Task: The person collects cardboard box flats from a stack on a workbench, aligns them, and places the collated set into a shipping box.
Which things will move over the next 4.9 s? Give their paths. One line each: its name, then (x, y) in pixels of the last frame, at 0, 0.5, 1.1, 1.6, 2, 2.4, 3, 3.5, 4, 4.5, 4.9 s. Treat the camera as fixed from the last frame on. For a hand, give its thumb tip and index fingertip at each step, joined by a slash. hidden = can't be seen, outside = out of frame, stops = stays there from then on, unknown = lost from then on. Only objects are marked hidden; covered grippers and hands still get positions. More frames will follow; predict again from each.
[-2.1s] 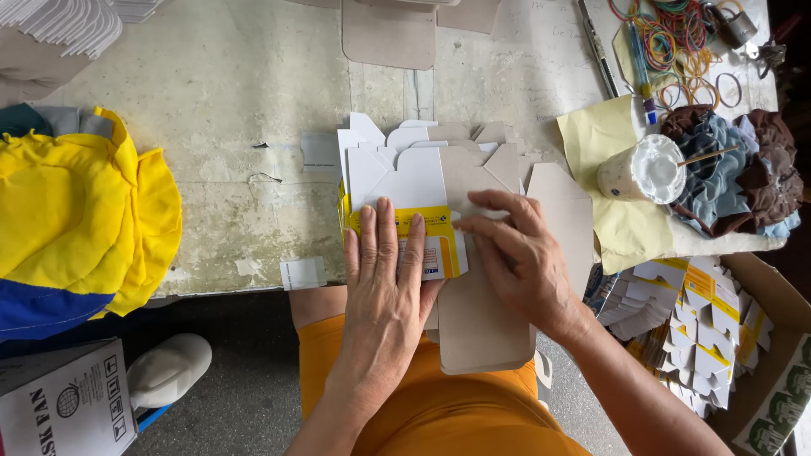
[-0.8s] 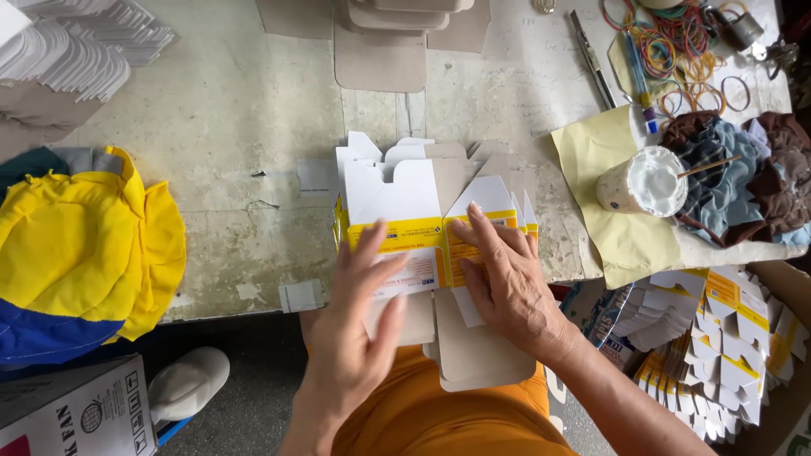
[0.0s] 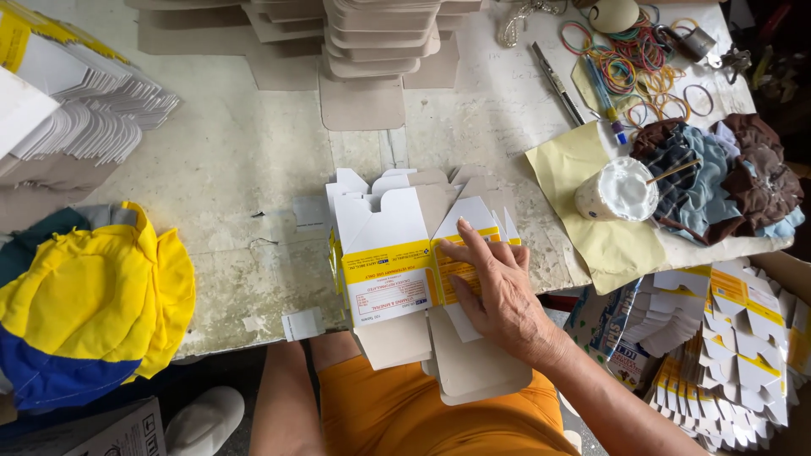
yellow and blue cloth pad: (84, 301) (84, 301) (84, 301) (66, 305) (361, 262) (358, 344) (171, 293) stops
yellow and white cardboard box flat: (430, 272) (427, 270) (420, 267) (420, 270) (440, 273) (423, 263) (413, 267) (401, 268) (441, 300) hidden hidden
yellow and white cardboard box flat: hidden hidden hidden hidden hidden hidden hidden outside (375, 209) (405, 272) (405, 269)
left hand: (275, 295)/(277, 286) (282, 295)/(278, 282) (300, 349)/(297, 351) (141, 272)/(121, 247) (411, 261)/(423, 211) (412, 360)/(412, 313) (446, 289)/(432, 260) (442, 294)/(419, 252) (439, 287)/(421, 247) (405, 309)/(401, 300) (341, 314)/(321, 274)
right hand: (460, 282)/(462, 226) (455, 280)/(460, 218) (444, 276)/(464, 207) (441, 270)/(463, 204) (443, 274)/(457, 210) (442, 271)/(458, 208) (446, 273)/(460, 205) (416, 6)/outside (508, 343)/(460, 281) (432, 287)/(445, 217) (425, 285)/(442, 221)

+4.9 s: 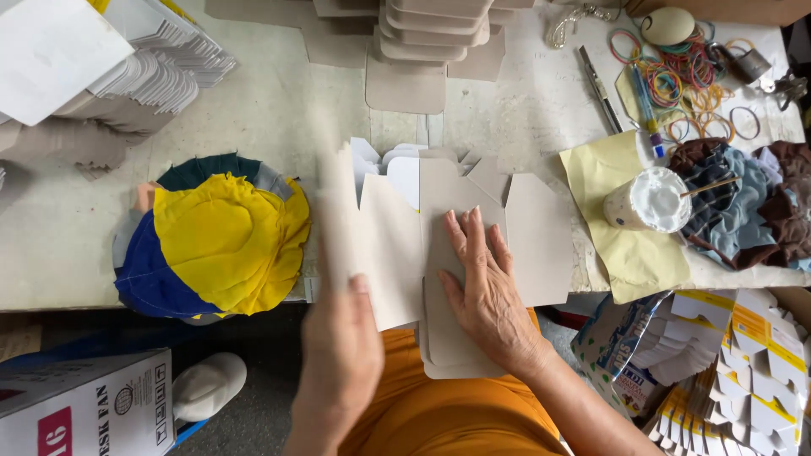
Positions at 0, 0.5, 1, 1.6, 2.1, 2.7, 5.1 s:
yellow and white cardboard box flat: (428, 253) (447, 252) (449, 253) (448, 251) (446, 250) (451, 252) (433, 256)
left hand: (362, 288)/(347, 248) (418, 279)/(399, 232) (418, 277)/(398, 233) (423, 278)/(400, 231) (421, 280)/(399, 230) (423, 277)/(400, 231) (439, 300)/(432, 259)
right hand: (444, 274)/(471, 211) (464, 265)/(488, 212) (477, 238)/(471, 198) (468, 233)/(453, 219) (487, 260)/(454, 246) (560, 262)/(558, 228) unknown

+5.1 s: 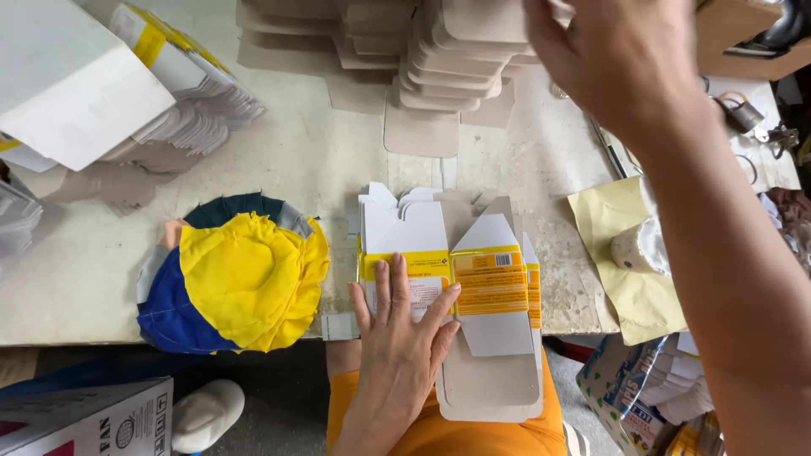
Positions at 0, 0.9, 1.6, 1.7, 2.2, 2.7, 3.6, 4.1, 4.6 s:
yellow and white cardboard box flat: hidden (440, 279) (465, 276) (466, 277) (474, 285) (473, 290) (471, 291) (471, 292) (477, 282)
left hand: (458, 327)/(451, 287) (402, 343)/(399, 315) (440, 308)/(421, 258) (439, 309)/(420, 259) (440, 325)/(430, 275) (448, 321)/(433, 274) (453, 325)/(431, 273) (452, 324)/(431, 272) (447, 311)/(428, 264)

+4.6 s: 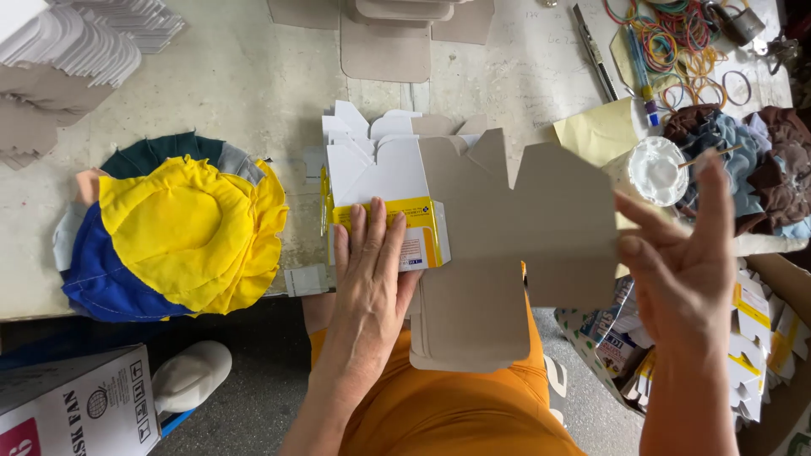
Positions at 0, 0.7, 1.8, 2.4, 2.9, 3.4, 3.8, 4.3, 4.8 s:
yellow and white cardboard box flat: (450, 236) (430, 240) (430, 236) (430, 236) (426, 231) (426, 236) (423, 234) hidden hidden
yellow and white cardboard box flat: hidden hidden hidden hidden hidden outside outside (411, 228) (446, 226)
left hand: (418, 268)/(394, 217) (436, 281)/(432, 235) (422, 273)/(417, 222) (422, 274)/(416, 223) (417, 278)/(435, 238) (414, 277)/(433, 238) (410, 273)/(429, 232) (412, 282)/(401, 273) (393, 259)/(374, 190)
right hand: (615, 247)/(681, 166) (468, 162)/(468, 37) (464, 313)/(460, 239) (462, 311)/(456, 239) (459, 255)/(456, 190) outside outside (448, 250)/(457, 182) (452, 253)/(501, 173)

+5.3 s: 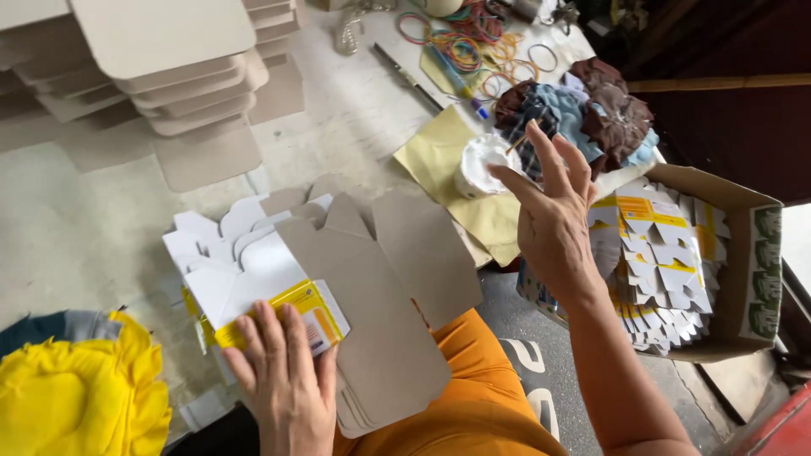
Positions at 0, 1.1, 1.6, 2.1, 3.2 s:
yellow and white cardboard box flat: (340, 301) (329, 310) (328, 307) (335, 303) (310, 314)
left hand: (333, 345)/(286, 308) (336, 343)/(279, 307) (335, 344)/(276, 308) (336, 343)/(280, 309) (337, 352)/(306, 309)
right hand: (524, 197)/(490, 172) (347, 294)/(327, 291) (351, 298)/(327, 299) (470, 255)/(477, 185) (219, 147)/outside

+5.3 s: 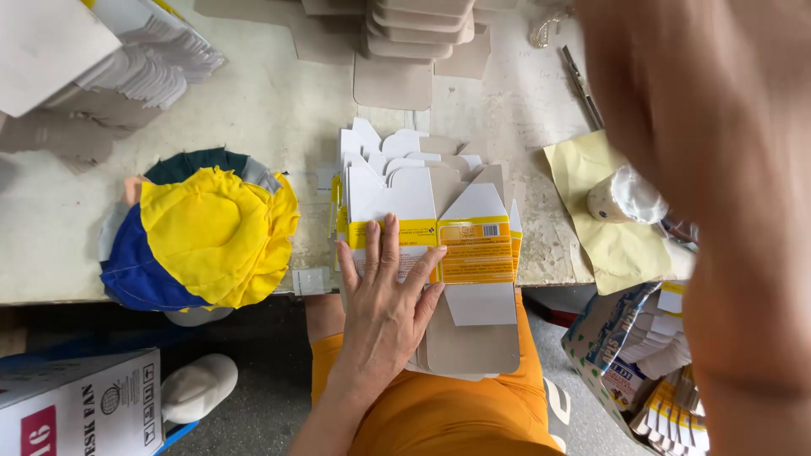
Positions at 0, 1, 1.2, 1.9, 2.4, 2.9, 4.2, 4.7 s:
yellow and white cardboard box flat: hidden (435, 250) (453, 246) (450, 245) (448, 247) (448, 248) (442, 246) (440, 243)
left hand: (444, 287)/(438, 246) (377, 281)/(364, 239) (417, 276)/(401, 225) (425, 277)/(406, 233) (426, 280)/(405, 231) (426, 280)/(405, 232) (427, 290)/(440, 243) (424, 291)/(438, 242)
right hand: (594, 118)/(591, 99) (455, 280)/(480, 216) (464, 275)/(506, 204) (473, 247)/(471, 199) (473, 251)/(448, 228) (478, 250)/(443, 221) (502, 137)/(500, 72) unknown

